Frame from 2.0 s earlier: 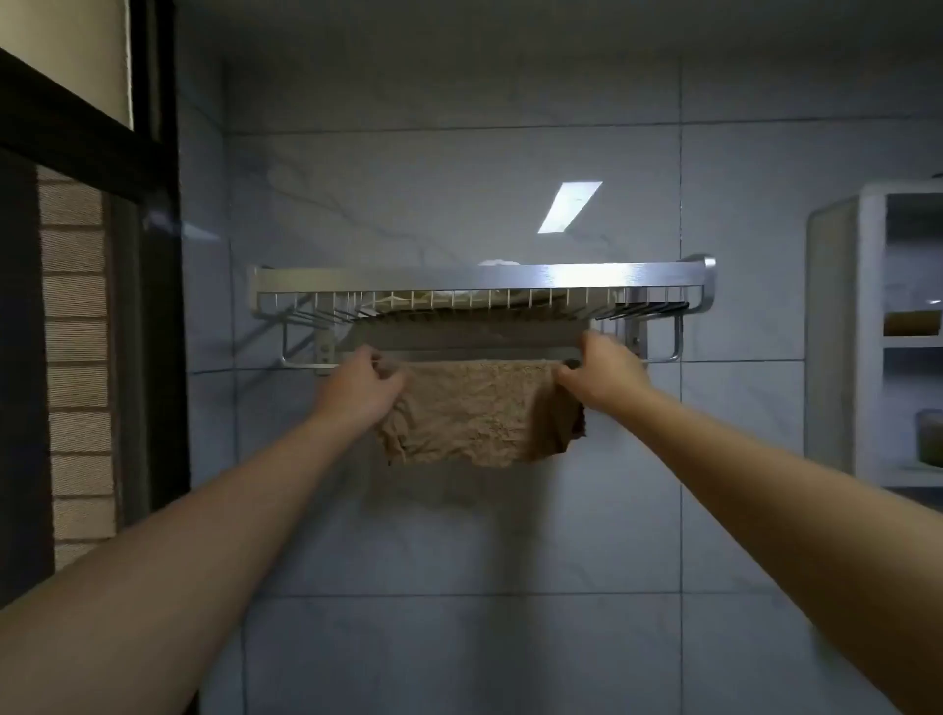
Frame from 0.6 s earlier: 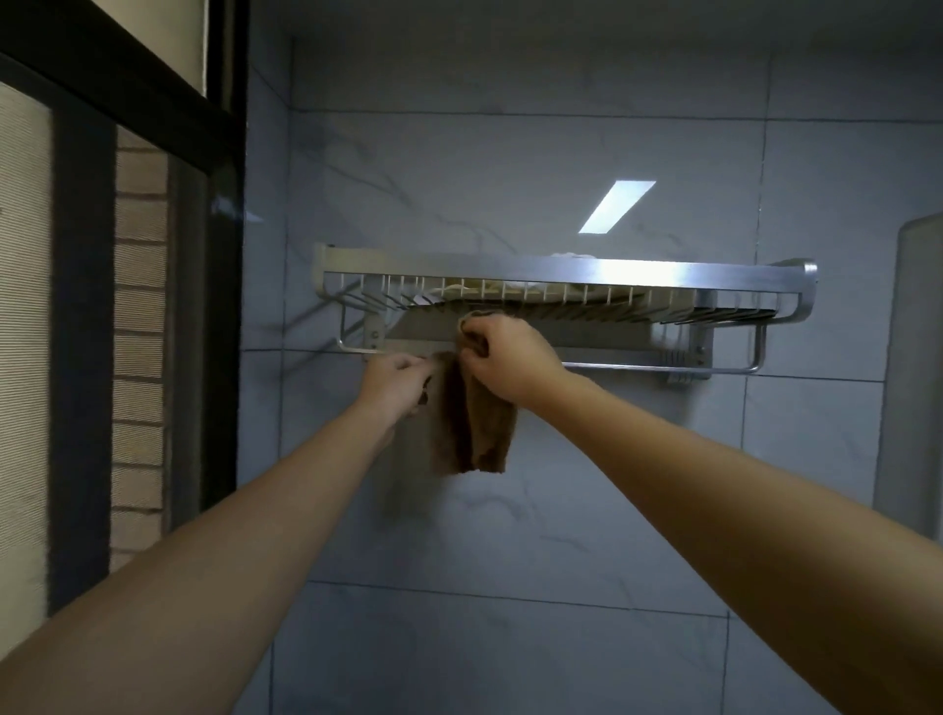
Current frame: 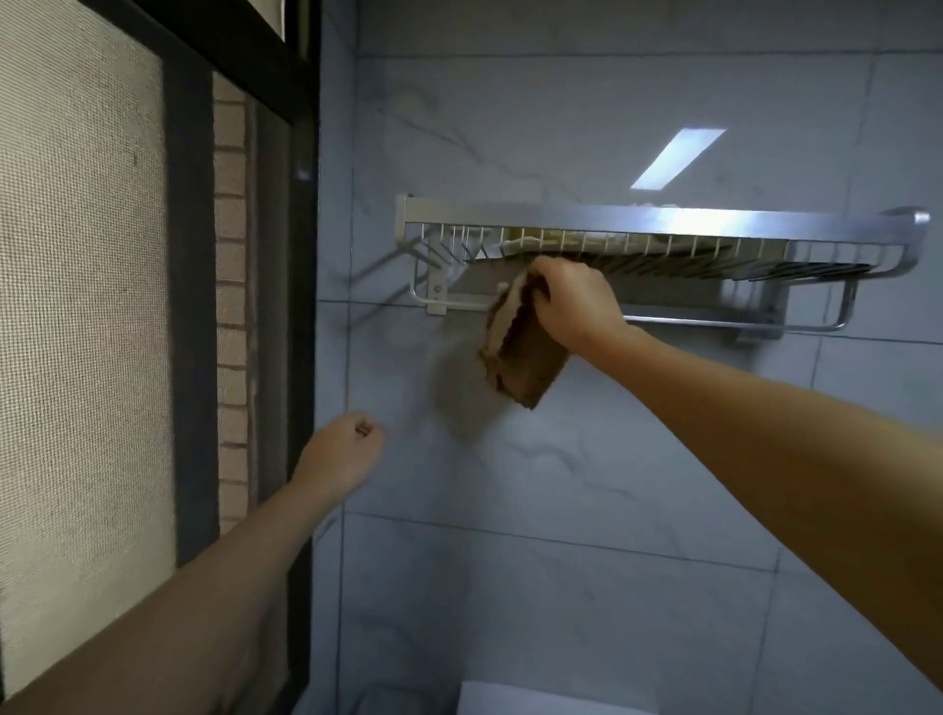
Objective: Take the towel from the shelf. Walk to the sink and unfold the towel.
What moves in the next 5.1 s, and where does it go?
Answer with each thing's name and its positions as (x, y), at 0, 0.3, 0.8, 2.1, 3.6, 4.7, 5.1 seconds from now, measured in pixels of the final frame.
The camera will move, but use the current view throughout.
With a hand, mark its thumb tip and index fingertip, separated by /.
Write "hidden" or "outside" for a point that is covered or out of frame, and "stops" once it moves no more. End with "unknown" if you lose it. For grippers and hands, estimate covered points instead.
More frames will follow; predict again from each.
brown towel: (522, 346) (536, 444) outside hidden outside outside outside
left hand: (383, 429)/(383, 450) (364, 556)/(377, 574) outside unknown
right hand: (540, 287)/(534, 286) (564, 381)/(557, 370) outside unknown

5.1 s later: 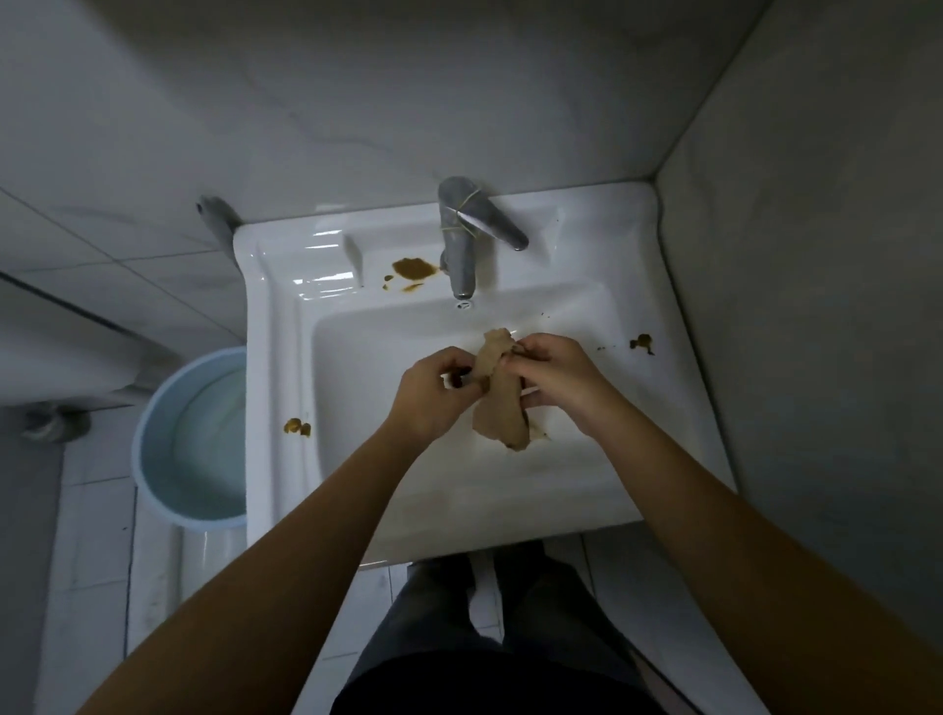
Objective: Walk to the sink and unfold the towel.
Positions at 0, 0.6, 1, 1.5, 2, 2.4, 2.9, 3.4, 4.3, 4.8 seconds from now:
brown towel: (501, 392) (482, 364) (484, 382) (479, 391) (477, 400) (483, 392) (492, 379) (482, 380) (483, 380) (483, 351)
left hand: (484, 383)/(482, 371) (443, 335)/(441, 351) (434, 325)/(432, 341) (438, 413)/(437, 416) (421, 387)/(420, 394) (413, 372)/(409, 380) (411, 378)/(410, 364) (410, 386)/(413, 374) (407, 366)/(405, 370) (399, 357)/(396, 347)
right hand: (505, 364)/(504, 366) (516, 341)/(541, 349) (530, 332)/(533, 336) (522, 394)/(520, 387) (530, 370)/(535, 369) (540, 367)/(543, 360) (551, 364)/(553, 362) (550, 372)/(542, 362) (556, 368)/(558, 368) (563, 331)/(561, 338)

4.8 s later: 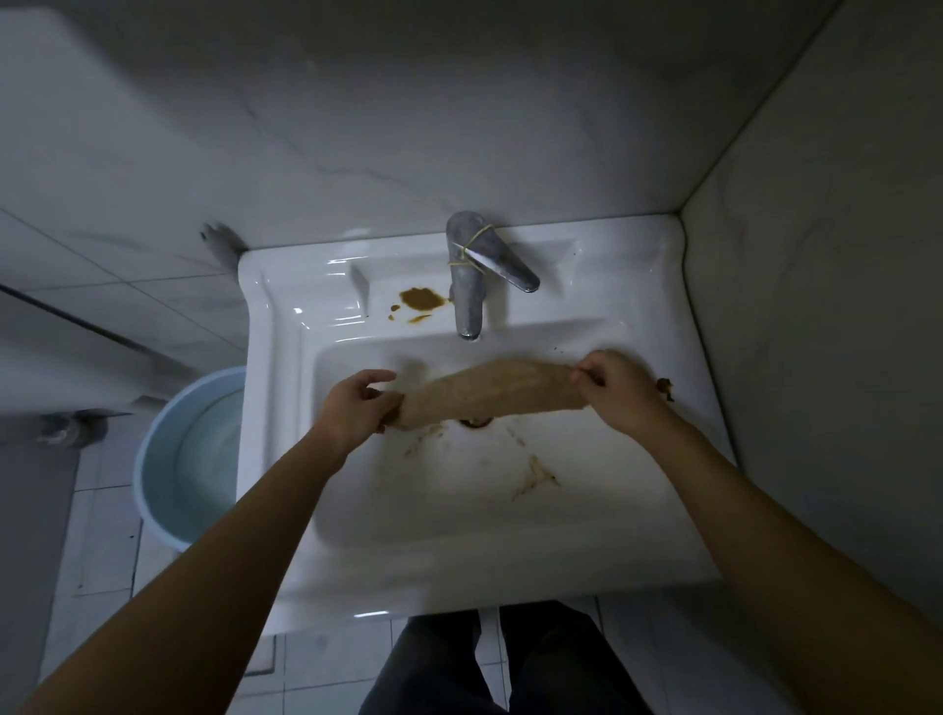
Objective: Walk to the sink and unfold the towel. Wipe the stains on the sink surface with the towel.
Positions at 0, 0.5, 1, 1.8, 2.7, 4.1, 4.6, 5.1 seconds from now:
brown towel: (489, 391) (498, 397) (478, 430) (453, 438) (373, 295) (409, 325) (413, 316) (396, 311)
left hand: (400, 393)/(398, 382) (412, 397)/(405, 415) (419, 427)/(422, 423) (324, 463)/(330, 456) (278, 379)/(279, 361) (281, 382)/(287, 365) stops
right hand: (576, 373)/(574, 380) (575, 361)/(575, 376) (502, 386)/(507, 378) (462, 418)/(471, 407) (369, 299)/(372, 300) (402, 357)/(407, 318) (402, 339)/(424, 300) (380, 335)/(378, 319)

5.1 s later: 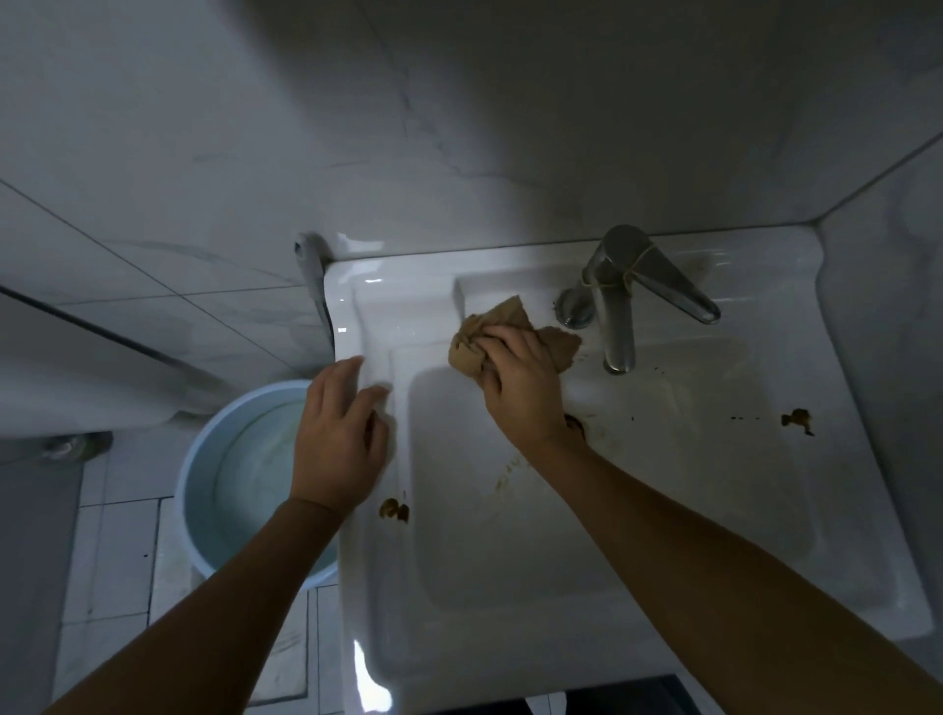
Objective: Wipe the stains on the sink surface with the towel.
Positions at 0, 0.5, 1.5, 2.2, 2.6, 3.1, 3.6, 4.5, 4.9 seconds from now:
brown towel: (504, 333) (519, 309) (448, 412) (374, 453) (403, 529) (394, 499) (457, 509) (664, 481) (796, 436)
left hand: (375, 416)/(378, 393) (376, 417)/(378, 395) (376, 418)/(374, 393) (405, 607)/(381, 562) (408, 622)/(388, 566) (398, 601)/(370, 550) (424, 631)/(400, 569) (592, 605)/(571, 559) (722, 643)/(692, 583)
right hand: (487, 361)/(480, 341) (503, 331)/(512, 307) (465, 428)/(453, 401) (397, 491)/(375, 456) (433, 571)/(402, 534) (421, 544)/(390, 504) (483, 524)/(461, 497) (691, 502)/(675, 477) (817, 496)/(797, 456)

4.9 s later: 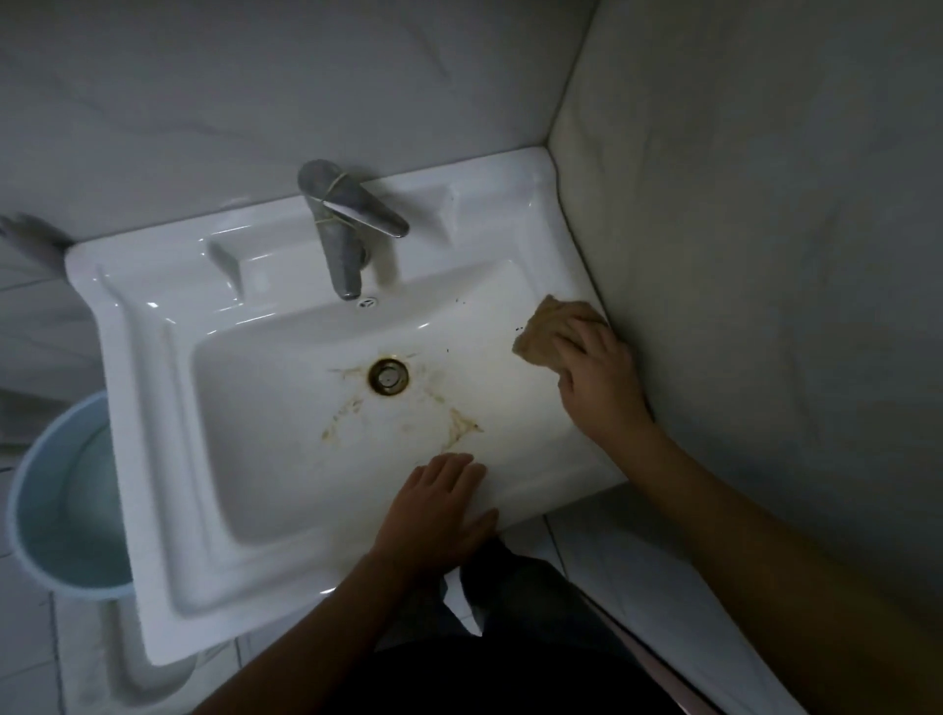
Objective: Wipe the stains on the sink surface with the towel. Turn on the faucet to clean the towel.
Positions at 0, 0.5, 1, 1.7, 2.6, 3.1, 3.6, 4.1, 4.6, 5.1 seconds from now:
brown towel: (553, 330) (527, 303) (539, 333) (552, 356) (544, 428) (465, 421) (414, 359) (433, 326) (437, 325) (429, 336)
left hand: (494, 512)/(478, 472) (496, 512)/(480, 468) (496, 509)/(481, 468) (496, 505)/(480, 466) (469, 515)/(454, 478) (358, 476)/(349, 451) (322, 526)/(318, 527) (345, 248)/(318, 223) (408, 226)/(358, 203) (359, 195)/(325, 177)
right hand: (573, 377)/(557, 347) (547, 358)/(525, 318) (563, 385)/(540, 345) (583, 403)/(555, 369) (563, 456)/(546, 433) (483, 411)/(473, 424) (429, 348)/(429, 335) (445, 309)/(437, 305) (449, 313)/(437, 308) (437, 320)/(428, 317)

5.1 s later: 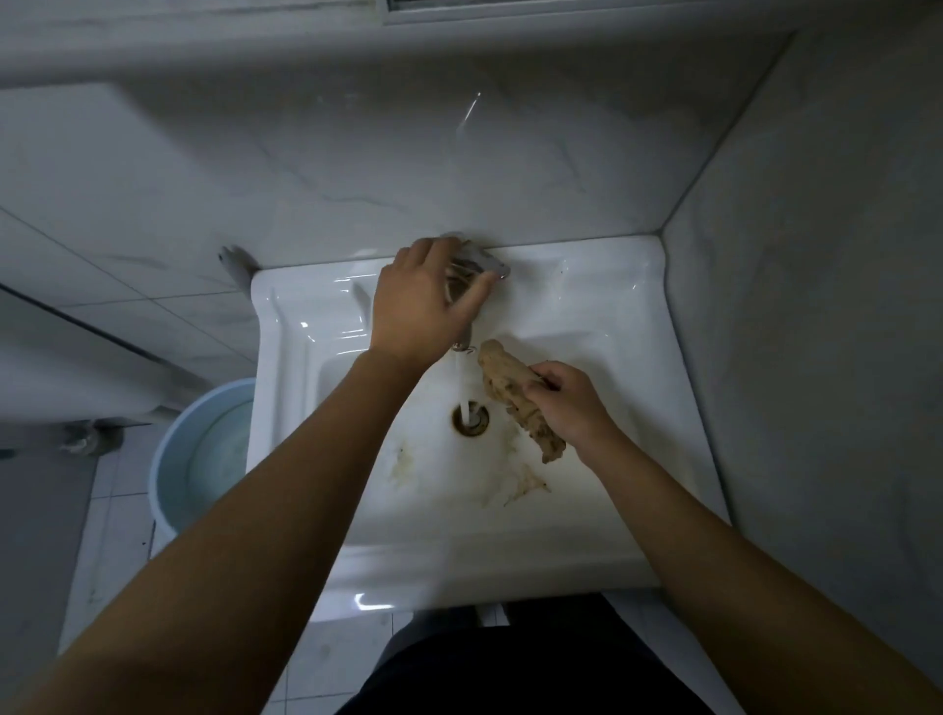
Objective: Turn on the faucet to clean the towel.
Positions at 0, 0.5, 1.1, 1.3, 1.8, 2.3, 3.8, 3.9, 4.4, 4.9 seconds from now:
brown towel: (517, 395) (472, 404) (459, 401) (456, 402) (458, 395) (468, 393) (458, 396) (456, 394) (470, 392) (471, 393)
left hand: (485, 273)/(459, 252) (435, 400)/(444, 416) (426, 398)/(423, 398) (416, 398)/(413, 397) (447, 385)/(452, 388) (440, 372)/(435, 377) (412, 365)/(421, 372) (405, 365)/(414, 374) (452, 382)/(455, 378) (454, 383)/(458, 367)
right hand: (527, 382)/(519, 378) (483, 384)/(469, 381) (479, 383)/(477, 385) (484, 388)/(476, 386) (460, 390)/(451, 398) (473, 379)/(466, 381) (512, 362)/(497, 363) (500, 364)/(485, 372) (496, 367)/(489, 368) (480, 363)/(456, 368)

